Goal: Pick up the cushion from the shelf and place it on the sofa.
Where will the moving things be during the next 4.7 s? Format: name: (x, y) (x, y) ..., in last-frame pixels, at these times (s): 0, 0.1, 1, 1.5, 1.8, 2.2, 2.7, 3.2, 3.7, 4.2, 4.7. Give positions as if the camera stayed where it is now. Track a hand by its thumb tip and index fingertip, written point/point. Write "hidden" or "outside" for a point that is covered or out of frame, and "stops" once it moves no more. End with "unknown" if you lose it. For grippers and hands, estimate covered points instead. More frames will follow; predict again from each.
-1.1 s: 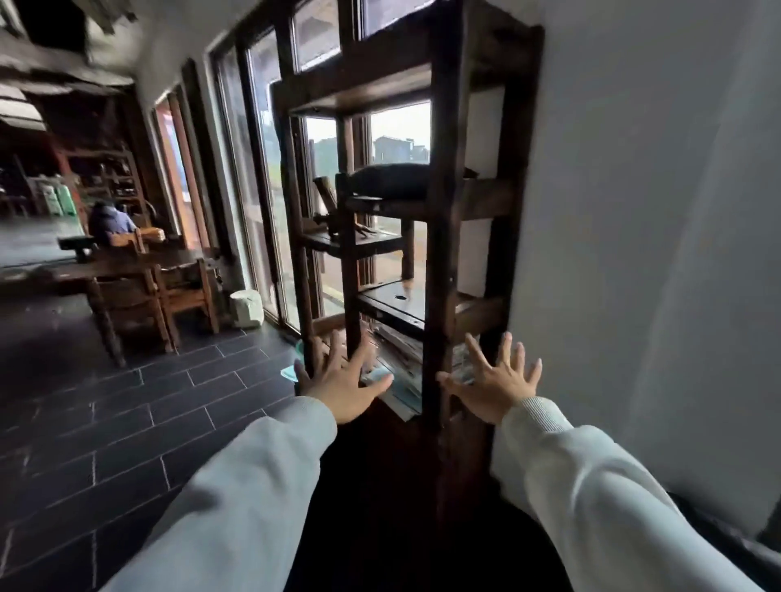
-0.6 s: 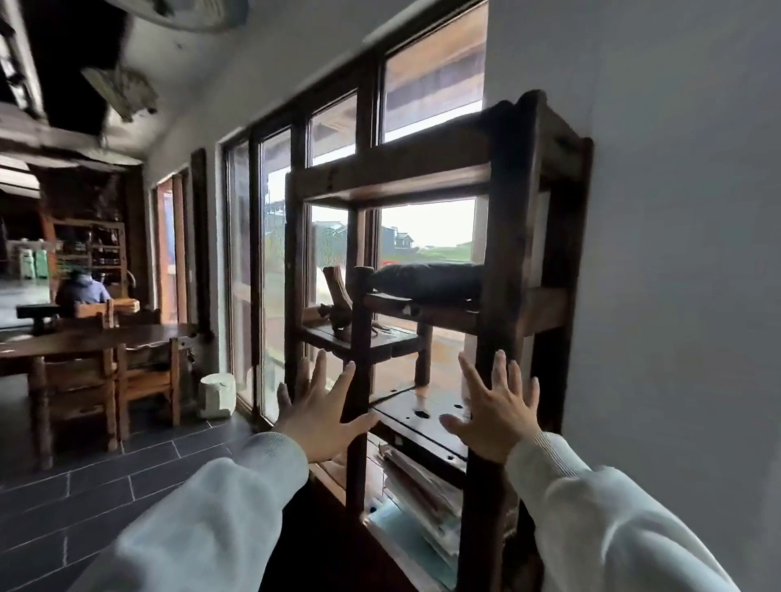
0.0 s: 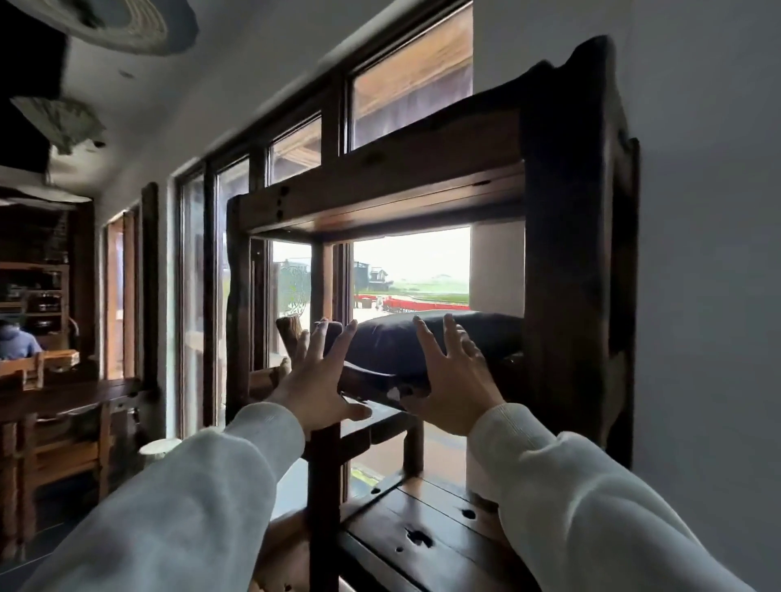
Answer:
dark gray rectangular cushion: (421, 342) (421, 342) (409, 328) (360, 461) outside hidden hidden hidden hidden hidden hidden
left hand: (372, 408)/(353, 319) (372, 397)/(354, 307) (323, 382)/(301, 338) outside/(115, 518) outside unknown
right hand: (396, 387)/(417, 312) (382, 384)/(402, 305) (323, 376)/(296, 341) outside/(463, 476) unknown

